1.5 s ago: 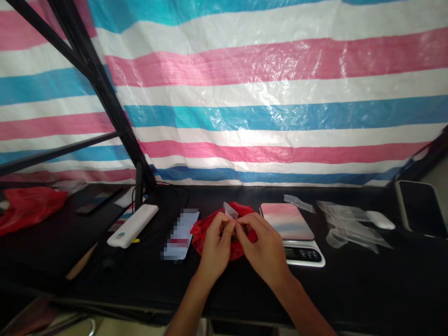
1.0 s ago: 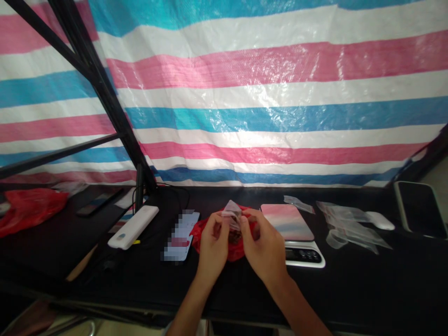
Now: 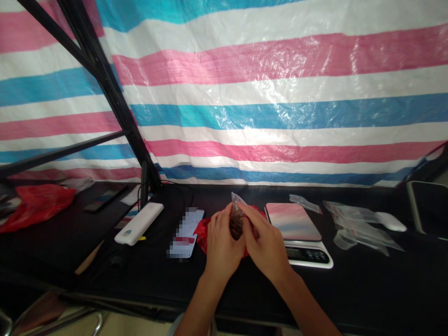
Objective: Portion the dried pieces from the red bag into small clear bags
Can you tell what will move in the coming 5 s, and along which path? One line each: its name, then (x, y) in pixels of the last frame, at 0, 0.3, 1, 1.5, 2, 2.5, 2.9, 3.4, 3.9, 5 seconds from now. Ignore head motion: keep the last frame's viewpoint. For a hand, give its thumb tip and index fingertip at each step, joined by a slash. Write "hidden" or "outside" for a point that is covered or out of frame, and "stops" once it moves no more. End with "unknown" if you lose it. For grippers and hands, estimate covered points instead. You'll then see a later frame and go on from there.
small clear zip bag: (237, 210) (238, 210) (258, 204) (340, 203) (337, 206) stops
red plastic bag of dried pieces: (227, 233) (227, 233) (227, 233) (235, 229) (238, 229) (238, 223) (244, 226) (242, 229) (236, 229) (234, 223)
left hand: (242, 226)/(233, 205) (243, 222)/(233, 202) (237, 218)/(230, 204) (213, 237)/(215, 223) (213, 235)/(210, 220) (212, 232)/(223, 226) (218, 229)/(230, 229) (212, 234)/(221, 218) (211, 230)/(210, 209) (211, 227)/(213, 214)
right hand: (246, 220)/(236, 203) (250, 221)/(239, 203) (272, 209)/(269, 210) (354, 204)/(355, 201) (263, 201)/(262, 197) (261, 196)/(254, 195) (270, 206)/(254, 201) (268, 213)/(257, 200) (258, 229)/(246, 214) (330, 245)/(310, 220)

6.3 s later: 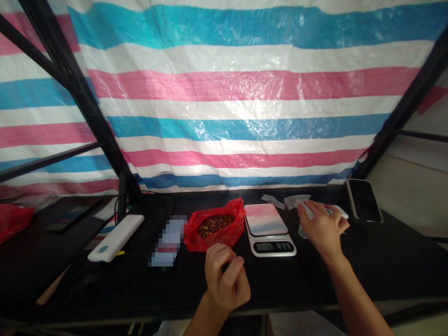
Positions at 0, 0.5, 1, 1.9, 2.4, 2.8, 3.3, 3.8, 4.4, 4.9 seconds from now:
small clear zip bag: (297, 202) (227, 236) (207, 243) (217, 270) (210, 271) (201, 247) (209, 247) (198, 244) (202, 239) (199, 237)
small clear plastic cup: (304, 229) (304, 229) (309, 230) (229, 223) (219, 223) (219, 219) (207, 237) (215, 214) (213, 221) (215, 219)
left hand: (231, 258)/(246, 261) (237, 228)/(228, 217) (217, 233)/(213, 224) (209, 279)/(222, 256) (205, 279)/(221, 260) (206, 246)/(202, 238) (213, 246)/(211, 240) (203, 240)/(202, 236) (208, 231)/(208, 234) (203, 233)/(203, 234)
right hand: (302, 204)/(300, 202) (246, 237)/(237, 237) (300, 224)/(311, 213) (233, 228)/(220, 219) (219, 226)/(213, 218) (219, 221)/(216, 214) (220, 242)/(198, 238) (220, 216)/(209, 213) (215, 222)/(206, 217) (220, 221)/(214, 214)

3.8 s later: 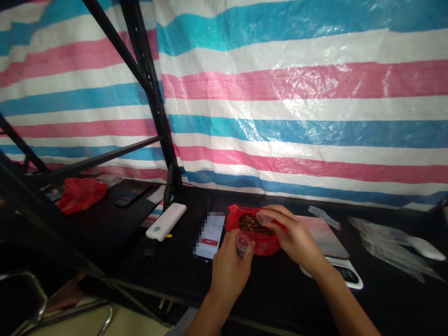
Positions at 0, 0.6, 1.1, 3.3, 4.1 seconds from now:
small clear zip bag: (243, 245) (246, 241) (242, 239) (236, 235) (241, 237)
small clear plastic cup: (264, 218) (257, 224) (263, 224) (260, 226) (263, 223)
left hand: (249, 243)/(246, 238) (254, 234)/(252, 238) (247, 235)/(247, 236) (244, 237)/(240, 232) (249, 235)/(245, 227)
right hand: (269, 222)/(256, 216) (257, 226)/(247, 219) (264, 227)/(257, 218) (259, 229)/(255, 218) (267, 229)/(252, 218)

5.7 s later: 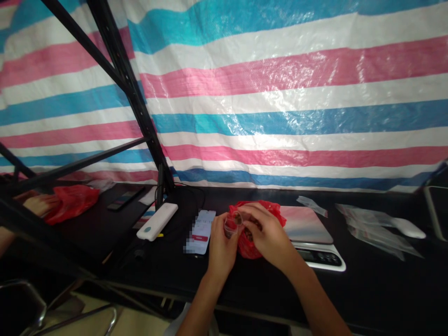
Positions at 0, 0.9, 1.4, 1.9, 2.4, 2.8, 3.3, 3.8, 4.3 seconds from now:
small clear zip bag: (230, 227) (229, 233) (228, 237) (236, 234) (231, 233) (222, 231) (287, 212) (300, 222) (300, 222)
small clear plastic cup: (239, 217) (252, 226) (248, 222) (242, 223) (257, 210) (254, 214) (251, 219) stops
right hand: (249, 219)/(237, 211) (264, 224)/(248, 218) (258, 226)/(244, 218) (255, 222)/(238, 219) (265, 214)/(254, 206) (239, 229)/(233, 224) (303, 208)/(302, 208) (331, 212)/(325, 211) (331, 214)/(324, 214)

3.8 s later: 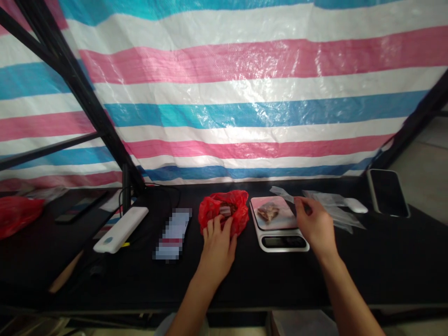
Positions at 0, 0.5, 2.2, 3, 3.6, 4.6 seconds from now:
small clear zip bag: (272, 212) (272, 212) (230, 221) (239, 217) (274, 212) (273, 212)
left hand: (232, 233)/(233, 218) (228, 231)/(233, 223) (237, 221)/(245, 226) (241, 227)/(233, 211) (236, 242)/(229, 215) (253, 268)/(269, 255)
right hand: (297, 200)/(293, 199) (297, 202)/(292, 202) (231, 209)/(227, 212) (241, 210)/(237, 206) (288, 200)/(289, 194) (290, 201)/(288, 197)

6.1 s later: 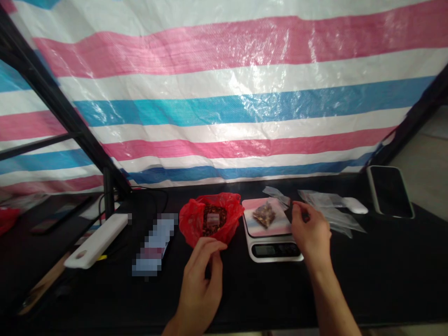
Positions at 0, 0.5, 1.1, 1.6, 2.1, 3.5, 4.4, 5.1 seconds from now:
small clear zip bag: (267, 214) (267, 214) (267, 214) (253, 227) (217, 224) (214, 233) (258, 214) (260, 214)
left hand: (217, 251)/(228, 249) (233, 258)/(249, 256) (228, 261)/(245, 260) (241, 231)/(242, 222) (216, 224)/(228, 225) (212, 226)/(232, 233) (217, 237)/(222, 222) (226, 247)/(240, 245)

